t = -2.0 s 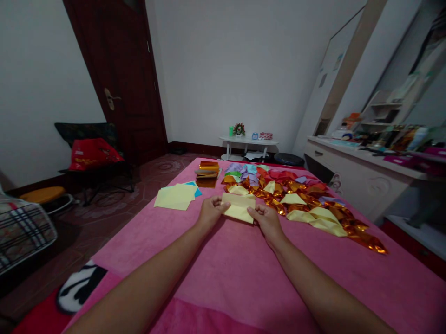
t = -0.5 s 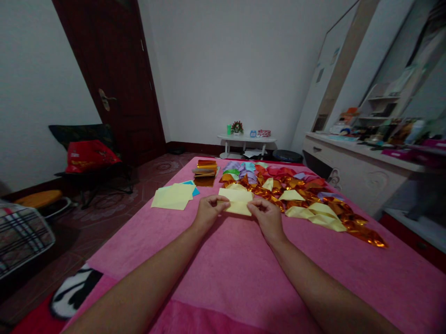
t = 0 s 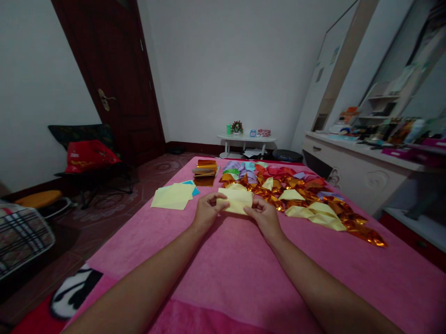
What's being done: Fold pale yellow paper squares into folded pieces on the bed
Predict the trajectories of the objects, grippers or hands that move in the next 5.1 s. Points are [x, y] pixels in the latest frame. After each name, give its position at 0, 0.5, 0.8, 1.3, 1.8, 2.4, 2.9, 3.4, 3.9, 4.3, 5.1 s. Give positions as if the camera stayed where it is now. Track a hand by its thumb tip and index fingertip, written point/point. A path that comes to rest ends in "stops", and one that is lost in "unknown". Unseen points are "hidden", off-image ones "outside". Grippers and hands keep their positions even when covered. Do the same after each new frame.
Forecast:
pale yellow folded paper sheet: [236, 202] [235, 209] [233, 207] [205, 194] [221, 208] [233, 221] [235, 222] [235, 221] [237, 220] [237, 225] [236, 220]
left hand: [229, 204]/[227, 197] [228, 207]/[225, 210] [227, 209]/[225, 202] [215, 195]/[214, 196] [227, 203]/[226, 198] [237, 212]/[236, 203] [232, 239]/[236, 230] [230, 238]/[238, 233] [232, 233]/[238, 229] [228, 227]/[233, 210] [231, 235]/[241, 232]
right hand: [245, 207]/[247, 203] [254, 210]/[251, 210] [250, 207]/[249, 206] [245, 208]/[238, 216] [239, 219]/[237, 199] [241, 226]/[236, 232] [248, 239]/[236, 236] [255, 237]/[243, 236] [253, 235]/[242, 236] [248, 236]/[241, 239] [256, 233]/[243, 232]

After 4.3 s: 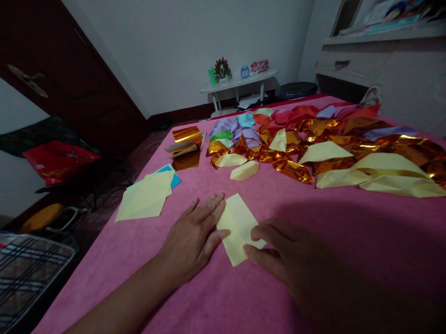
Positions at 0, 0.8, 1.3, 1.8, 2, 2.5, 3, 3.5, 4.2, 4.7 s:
pale yellow folded paper sheet: [239, 228] [235, 226] [238, 223] [238, 224] [239, 224] [238, 222] [238, 222] [235, 222] [240, 215] [240, 214]
left hand: [225, 234]/[229, 202] [230, 256]/[245, 245] [238, 242]/[237, 246] [236, 242]/[230, 248] [238, 243]/[230, 248] [239, 240]/[229, 247] [235, 240]/[229, 246] [229, 244]/[238, 248] [237, 253]/[247, 243] [236, 255]/[249, 244]
right hand: [259, 251]/[248, 253] [273, 247]/[250, 247] [266, 252]/[260, 263] [263, 253]/[254, 261] [266, 253]/[257, 261] [260, 256]/[242, 251] [257, 256]/[247, 253] [262, 257]/[251, 258] [266, 226]/[255, 232] [253, 223]/[249, 228]

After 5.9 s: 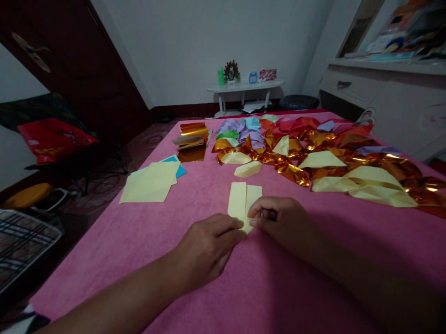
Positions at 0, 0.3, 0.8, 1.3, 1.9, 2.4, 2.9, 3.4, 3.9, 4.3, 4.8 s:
pale yellow folded paper sheet: [245, 206] [244, 206] [243, 208] [232, 211] [231, 211] [232, 211] [231, 210] [231, 209] [233, 209] [240, 201] [238, 200]
left hand: [234, 242]/[251, 236] [234, 245]/[255, 233] [238, 226]/[237, 223] [233, 235]/[237, 235] [234, 227]/[230, 230] [231, 228]/[225, 231] [228, 226]/[228, 226] [222, 224]/[230, 228] [231, 229]/[234, 229] [236, 228]/[240, 223] [238, 235]/[242, 231]
right hand: [255, 220]/[252, 221] [253, 219]/[254, 215] [252, 222]/[255, 229] [256, 235]/[250, 239] [261, 240]/[251, 245] [260, 243]/[250, 247] [257, 241]/[243, 239] [255, 245]/[237, 237] [263, 223]/[241, 218] [264, 212]/[246, 213] [251, 212]/[243, 212]

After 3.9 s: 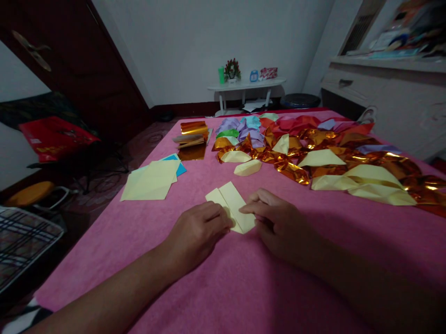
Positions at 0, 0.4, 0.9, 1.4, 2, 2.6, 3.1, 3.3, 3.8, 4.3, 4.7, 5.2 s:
pale yellow folded paper sheet: [233, 207] [240, 199] [238, 198] [238, 198] [238, 198] [238, 197] [239, 197] [239, 197] [238, 197] [239, 197] [241, 194] [246, 184]
left hand: [230, 227]/[233, 227] [235, 225]/[239, 220] [238, 232]/[241, 228] [235, 232]/[243, 227] [232, 232]/[244, 227] [231, 234]/[244, 229] [234, 233]/[247, 225] [233, 235]/[246, 225] [234, 234]/[247, 226] [235, 211]/[224, 195] [246, 220]/[235, 212] [243, 203]/[242, 205]
right hand: [262, 220]/[240, 215] [263, 210]/[245, 210] [251, 209]/[243, 209] [250, 212]/[245, 213] [248, 207]/[247, 204] [249, 206]/[251, 206] [250, 207]/[250, 210] [250, 204]/[251, 205] [258, 211]/[248, 218] [251, 212]/[250, 211] [250, 211]/[251, 186] [248, 203]/[256, 174]

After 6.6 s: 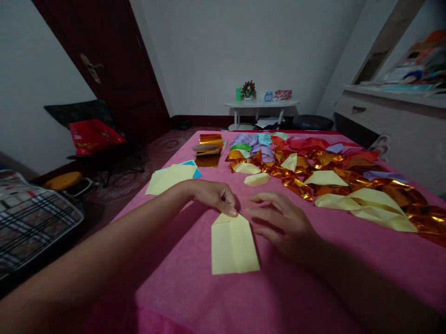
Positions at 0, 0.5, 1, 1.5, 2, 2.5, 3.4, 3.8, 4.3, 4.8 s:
pale yellow folded paper sheet: [233, 243] [243, 230] [252, 232] [253, 228] [250, 227] [248, 227] [248, 226] [249, 226] [252, 225] [240, 233]
left hand: [235, 226]/[225, 219] [255, 212]/[263, 217] [245, 247]/[254, 230] [242, 244]/[253, 243] [239, 259]/[250, 255] [238, 256]/[249, 252] [243, 258]/[253, 258] [244, 259]/[252, 261] [242, 251]/[247, 255] [225, 210]/[237, 206]
right hand: [259, 221]/[245, 214] [257, 229]/[253, 236] [257, 225]/[250, 232] [267, 243]/[259, 247] [264, 241]/[265, 248] [263, 241]/[263, 243] [262, 237]/[264, 242] [264, 235]/[258, 242] [255, 246]/[251, 255] [254, 240]/[259, 247]

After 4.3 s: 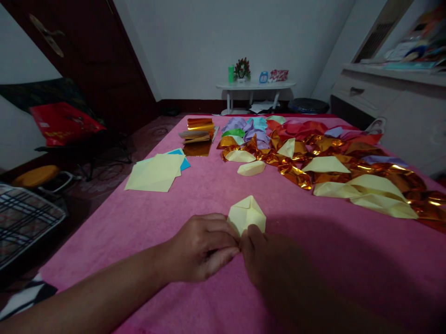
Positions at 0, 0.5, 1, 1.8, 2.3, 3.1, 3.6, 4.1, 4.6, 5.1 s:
pale yellow folded paper sheet: [247, 220] [233, 231] [241, 227] [240, 227] [241, 227] [236, 232] stops
left hand: [236, 252]/[242, 256] [216, 206]/[230, 200] [221, 221]/[231, 216] [227, 249]/[231, 234] [224, 237]/[231, 230] [224, 237]/[231, 231] [225, 244]/[235, 238] unknown
right hand: [251, 242]/[246, 252] [249, 237]/[254, 244] [257, 221]/[256, 229] [259, 220]/[253, 226] [259, 220]/[252, 225] [252, 232]/[247, 239] stops

